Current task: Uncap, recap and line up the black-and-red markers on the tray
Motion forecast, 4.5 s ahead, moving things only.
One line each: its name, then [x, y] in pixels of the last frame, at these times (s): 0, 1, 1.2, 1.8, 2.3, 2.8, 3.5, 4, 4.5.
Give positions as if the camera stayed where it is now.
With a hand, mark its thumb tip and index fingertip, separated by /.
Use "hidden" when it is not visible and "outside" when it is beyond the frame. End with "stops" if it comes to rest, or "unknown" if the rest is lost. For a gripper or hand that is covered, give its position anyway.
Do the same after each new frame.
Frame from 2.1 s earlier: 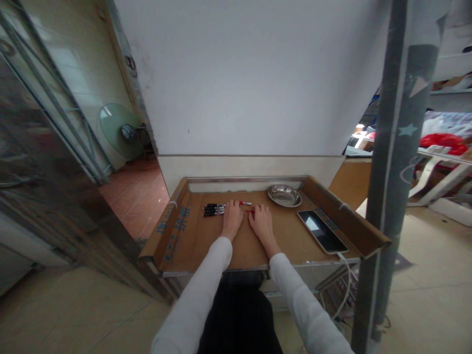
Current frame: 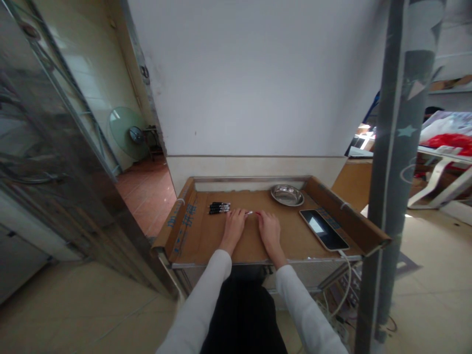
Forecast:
red marker: [245, 213] [216, 215] [218, 215] [218, 215] [214, 216] [239, 213] [244, 200] [243, 205] [246, 207]
left hand: [247, 216]/[248, 215] [223, 217]/[226, 211] [234, 217]/[240, 213] [239, 220]/[244, 221] [214, 219]/[213, 216] [238, 215]/[239, 213] [239, 195]/[237, 192] [238, 206]/[242, 203] [240, 214]/[243, 213]
right hand: [259, 215]/[257, 214] [256, 219]/[253, 213] [256, 219]/[253, 213] [256, 219]/[253, 213] [256, 215]/[254, 214] [246, 210]/[242, 214] [255, 207]/[251, 205] [246, 213]/[243, 212] [250, 216]/[246, 215]

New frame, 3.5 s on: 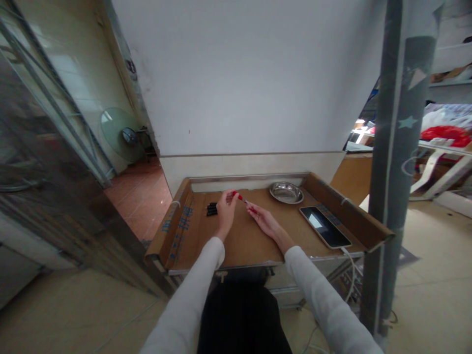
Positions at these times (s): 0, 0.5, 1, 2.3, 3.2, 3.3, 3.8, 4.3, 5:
black marker: [214, 214] [214, 214] [214, 214] [214, 214] [232, 219] [239, 217] [243, 213] stops
left hand: [237, 194]/[235, 191] [237, 206]/[240, 202] [238, 215]/[242, 213] [227, 209]/[230, 207] [230, 222]/[233, 221] [239, 218]/[241, 217] [235, 200]/[234, 197] [235, 210]/[233, 209] [238, 214]/[243, 213]
right hand: [254, 207]/[250, 204] [245, 213]/[242, 212] [249, 216]/[246, 215] [252, 208]/[249, 204] [248, 213]/[244, 210] [246, 214]/[242, 213] [249, 217]/[246, 215] [257, 214]/[255, 210] [247, 219]/[242, 213]

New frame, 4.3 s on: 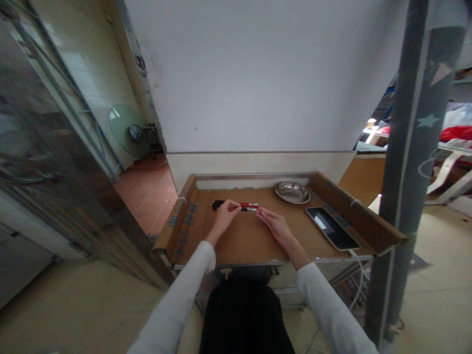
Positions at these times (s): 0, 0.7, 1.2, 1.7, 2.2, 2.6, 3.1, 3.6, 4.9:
black marker: [216, 208] [216, 208] [216, 208] [216, 208] [216, 208] [224, 208] [227, 211] [251, 214] [249, 216]
left hand: [240, 208]/[239, 207] [243, 213]/[248, 212] [255, 220]/[256, 217] [245, 212]/[247, 211] [230, 208]/[232, 206] [223, 211]/[223, 208] [227, 210]/[227, 208] [251, 218]/[251, 210] [244, 219]/[249, 215]
right hand: [262, 213]/[260, 209] [252, 217]/[247, 211] [262, 214]/[255, 213] [258, 212]/[255, 211] [259, 213]/[256, 214] [256, 213]/[254, 214] [263, 207]/[258, 210] [257, 213]/[253, 211] [259, 211]/[257, 209]

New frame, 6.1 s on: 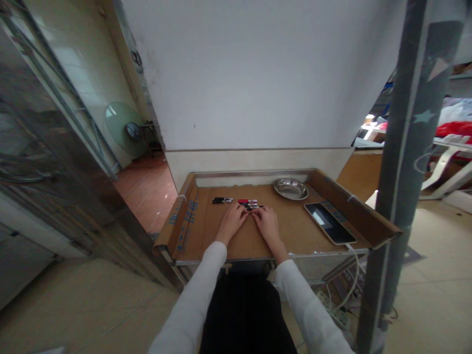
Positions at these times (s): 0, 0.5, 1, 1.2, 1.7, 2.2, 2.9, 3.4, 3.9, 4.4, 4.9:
black marker: [222, 202] [222, 202] [222, 202] [222, 202] [222, 202] [225, 206] [249, 209] [249, 211] [247, 206] [249, 215] [248, 214]
left hand: [247, 215]/[247, 214] [244, 212]/[245, 208] [244, 212]/[244, 207] [244, 210]/[242, 206] [223, 206]/[225, 201] [225, 208]/[224, 208] [245, 212]/[248, 208] [246, 212]/[245, 210] [240, 208]/[239, 206] [246, 215]/[248, 216] [245, 217]/[249, 214]
right hand: [255, 213]/[252, 213] [259, 209]/[261, 205] [258, 213]/[257, 206] [259, 211]/[260, 205] [263, 212]/[262, 209] [259, 210]/[255, 208] [261, 209]/[257, 206] [261, 209]/[256, 206] [259, 210]/[259, 206] [255, 212]/[254, 210] [253, 219]/[248, 214]

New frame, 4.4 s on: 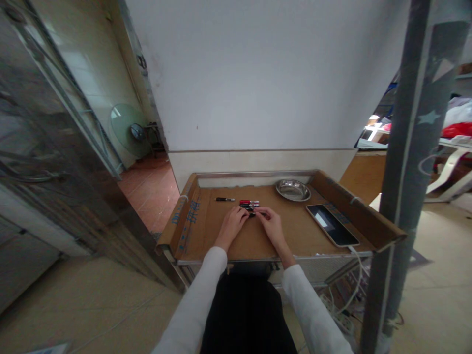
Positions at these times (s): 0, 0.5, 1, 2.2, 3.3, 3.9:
black marker: [226, 200] [226, 200] [226, 200] [232, 201] [250, 208] [255, 222]
left hand: [247, 216]/[249, 217] [247, 218]/[250, 215] [244, 215]/[246, 214] [232, 204]/[232, 204] [246, 210]/[247, 207] [250, 220]/[249, 220]
right hand: [256, 213]/[256, 211] [254, 220]/[250, 215] [259, 216]/[253, 213] [266, 208]/[265, 206] [262, 211]/[259, 210] [265, 210]/[267, 208]

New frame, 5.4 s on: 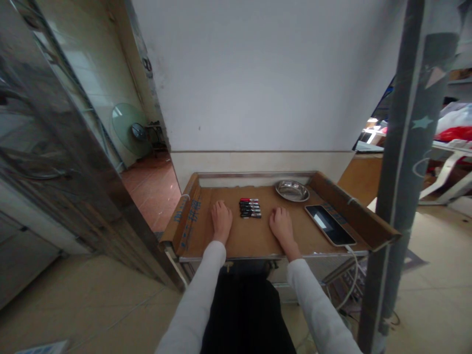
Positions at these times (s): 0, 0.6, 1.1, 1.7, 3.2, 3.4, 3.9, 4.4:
left hand: [226, 208]/[227, 204] [226, 210]/[226, 207] [227, 210]/[227, 208] [247, 218]/[249, 216] [251, 213]/[251, 211] [251, 214]/[253, 210] [256, 222]/[254, 216] [252, 214]/[251, 211]
right hand: [275, 214]/[273, 212] [274, 215]/[272, 215] [273, 215]/[272, 215] [263, 217]/[258, 218] [258, 212]/[255, 212] [255, 215]/[252, 212] [268, 209]/[264, 208] [262, 212]/[259, 210]

